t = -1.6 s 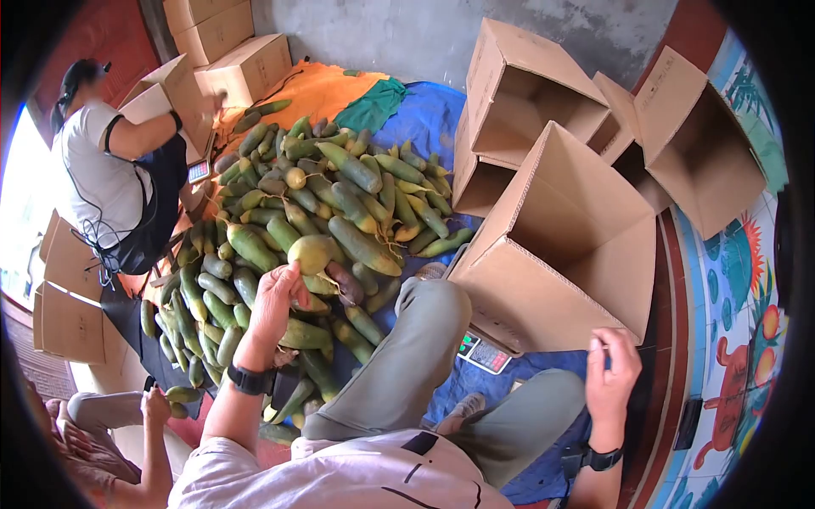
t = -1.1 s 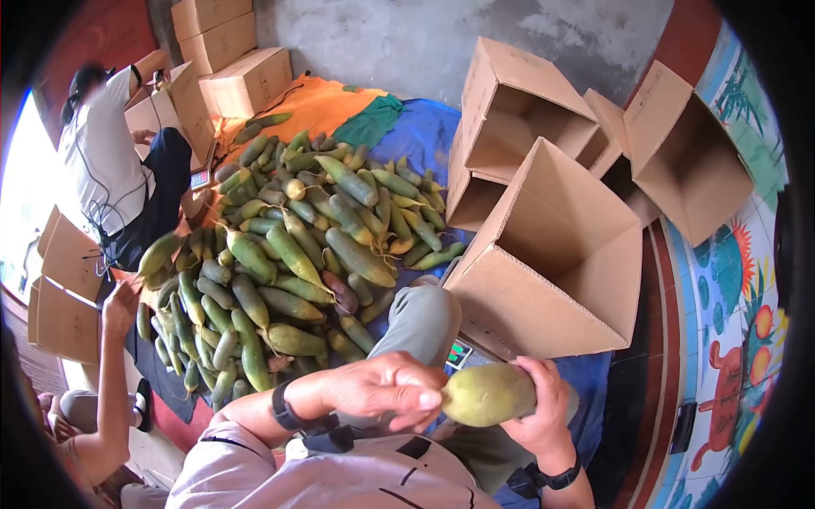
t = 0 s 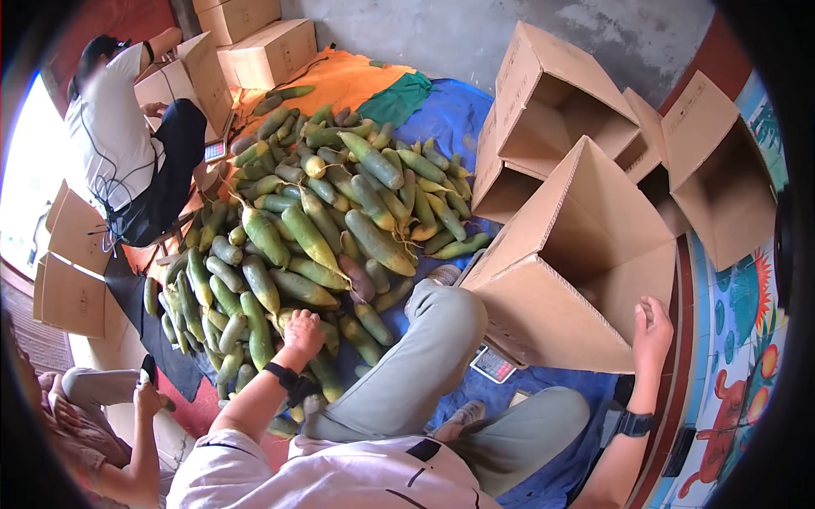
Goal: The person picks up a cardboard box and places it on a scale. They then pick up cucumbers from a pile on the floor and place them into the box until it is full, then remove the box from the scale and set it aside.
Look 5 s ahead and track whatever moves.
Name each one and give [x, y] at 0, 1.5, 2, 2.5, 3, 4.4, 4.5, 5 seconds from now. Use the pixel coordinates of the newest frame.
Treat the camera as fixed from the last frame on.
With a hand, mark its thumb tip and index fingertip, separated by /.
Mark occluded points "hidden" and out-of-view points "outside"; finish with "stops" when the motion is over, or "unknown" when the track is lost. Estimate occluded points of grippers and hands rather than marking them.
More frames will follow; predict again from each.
stout dark green radish: [261, 284] [261, 284] [251, 280] [326, 281] [492, 421] [615, 310] [612, 306] hidden
left hand: [323, 333]/[315, 320] [276, 304]/[262, 272] [259, 290]/[252, 269] [283, 272]/[295, 254] [446, 389]/[475, 369] [462, 304]/[489, 293] [464, 305]/[490, 294] [469, 307]/[497, 305]
right hand: [639, 312]/[645, 299] [588, 401]/[594, 392] [589, 400]/[594, 392] [581, 398]/[586, 388] [507, 444]/[553, 409] [623, 323]/[638, 293] [618, 317]/[631, 292] [625, 328]/[619, 327]

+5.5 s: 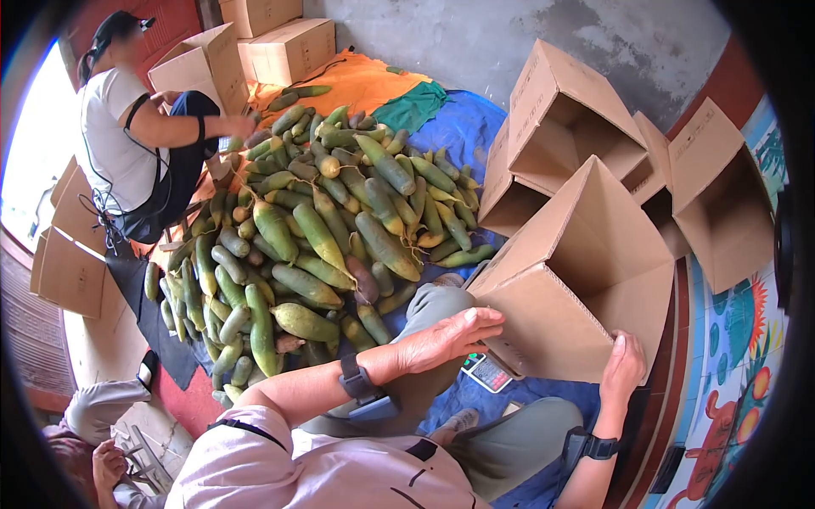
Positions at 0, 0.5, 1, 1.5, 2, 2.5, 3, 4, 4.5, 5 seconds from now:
long bright green radish: [261, 331] [261, 331] [261, 331] [261, 331] [261, 331] [261, 331] [273, 350] [385, 308] [498, 374] [646, 319]
left hand: [472, 309]/[501, 317] [469, 309]/[502, 320] [473, 311]/[505, 327] [365, 263]/[390, 278] [264, 303]/[252, 281] [264, 304]/[250, 281] [281, 324]/[261, 299] [271, 222]/[288, 236] [440, 290]/[447, 290] [464, 300]/[475, 294]
right hand: [623, 336]/[618, 334] [605, 379]/[623, 363] [566, 409]/[578, 394] [575, 407]/[585, 397] [576, 407]/[585, 396] [573, 407]/[582, 396] [574, 409]/[583, 399] [556, 417]/[575, 395] [525, 438]/[561, 396] [668, 371]/[683, 353]

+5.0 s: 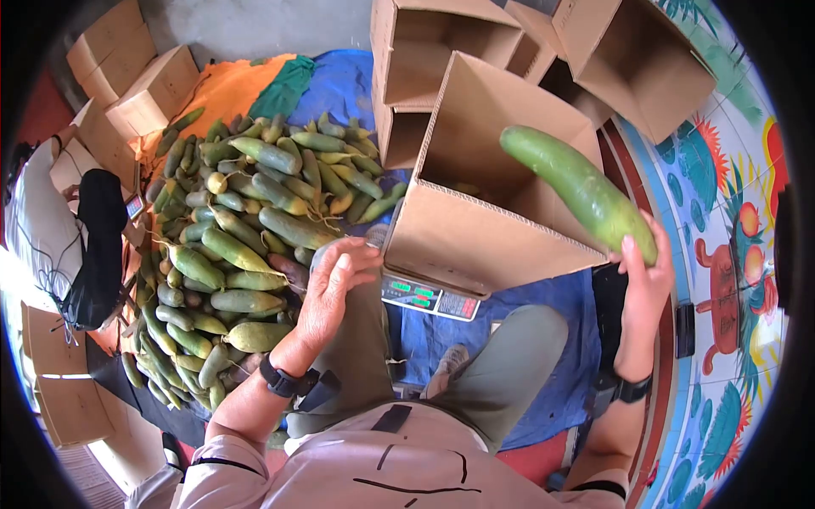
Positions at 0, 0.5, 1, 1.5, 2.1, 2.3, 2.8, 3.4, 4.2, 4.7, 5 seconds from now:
long bright green radish: [579, 191] [546, 213] [533, 224] [521, 233] stops
long dark green radish: hidden hidden hidden hidden hidden hidden [359, 363] [311, 330] [393, 298] [509, 358] [589, 254]
left hand: [345, 253]/[364, 241] [337, 251]/[361, 249] [326, 248]/[356, 250] [328, 290]/[329, 290] [399, 313]/[397, 311] [395, 327]/[393, 324] [367, 343]/[366, 335] [304, 344]/[282, 345] [329, 392]/[331, 345] [435, 402]/[448, 349] [466, 286]/[455, 191]
right hand: [626, 240]/[638, 214] [561, 209]/[570, 188] [568, 200]/[568, 192] [571, 311]/[578, 291] [553, 309]/[559, 295] [554, 309]/[558, 297] [552, 307]/[555, 298] [551, 308]/[552, 297] [515, 369]/[565, 278] [590, 368]/[584, 310] [689, 289]/[674, 251]

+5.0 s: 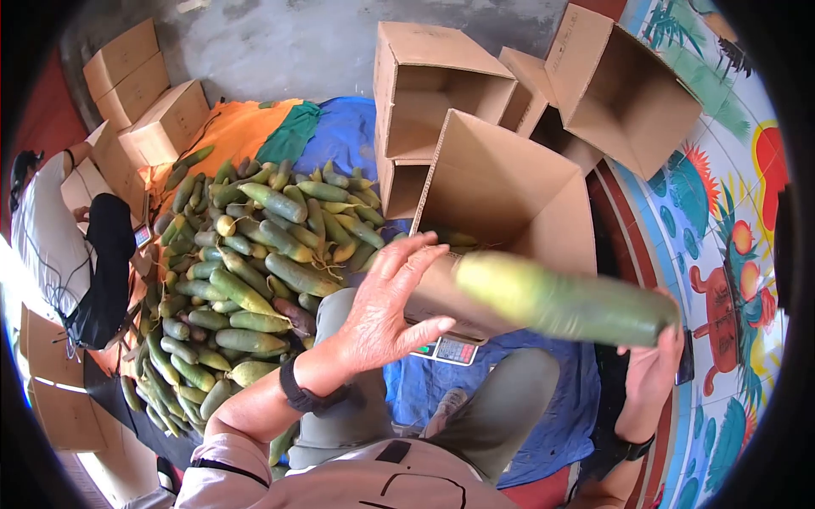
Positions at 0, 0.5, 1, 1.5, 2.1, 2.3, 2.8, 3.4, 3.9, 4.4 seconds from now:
long dark green radish: [567, 303] [535, 264] [449, 265] stops
left hand: [454, 336]/[445, 253] [443, 309]/[441, 256] [440, 307]/[442, 255] [425, 307]/[417, 248] [409, 301]/[392, 246] [410, 303]/[394, 249] [428, 283]/[400, 222] [424, 237]/[413, 200] stops
right hand: [666, 325]/[654, 290] [552, 250]/[563, 226] [557, 252]/[556, 239] [559, 359]/[562, 352] [535, 362]/[543, 354] [535, 362]/[542, 354] [531, 362]/[538, 352] [541, 356]/[549, 343] [556, 256]/[558, 244] [599, 239]/[598, 234]

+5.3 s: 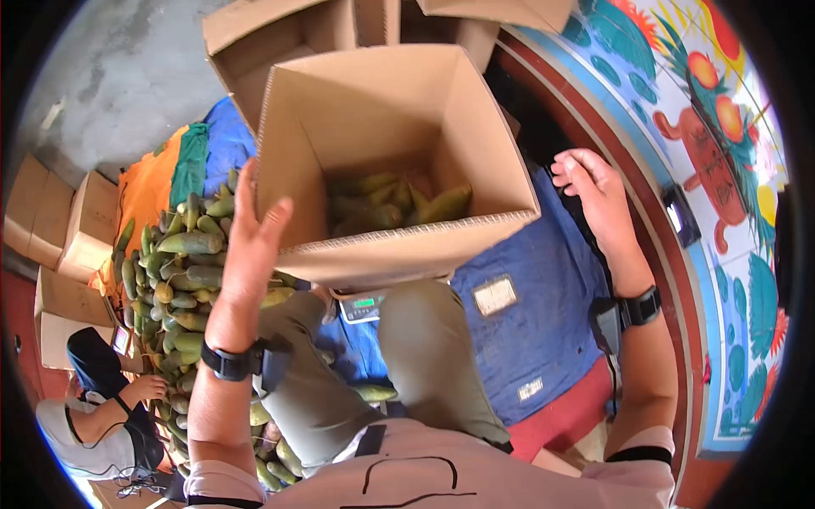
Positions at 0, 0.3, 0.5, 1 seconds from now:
left hand: [282, 200]/[259, 161] [280, 234]/[265, 185] [279, 237]/[267, 186] [277, 250]/[267, 191]
right hand: [566, 159]/[557, 160] [475, 110]/[473, 112] [395, 124]/[399, 123] [375, 172]/[374, 167]

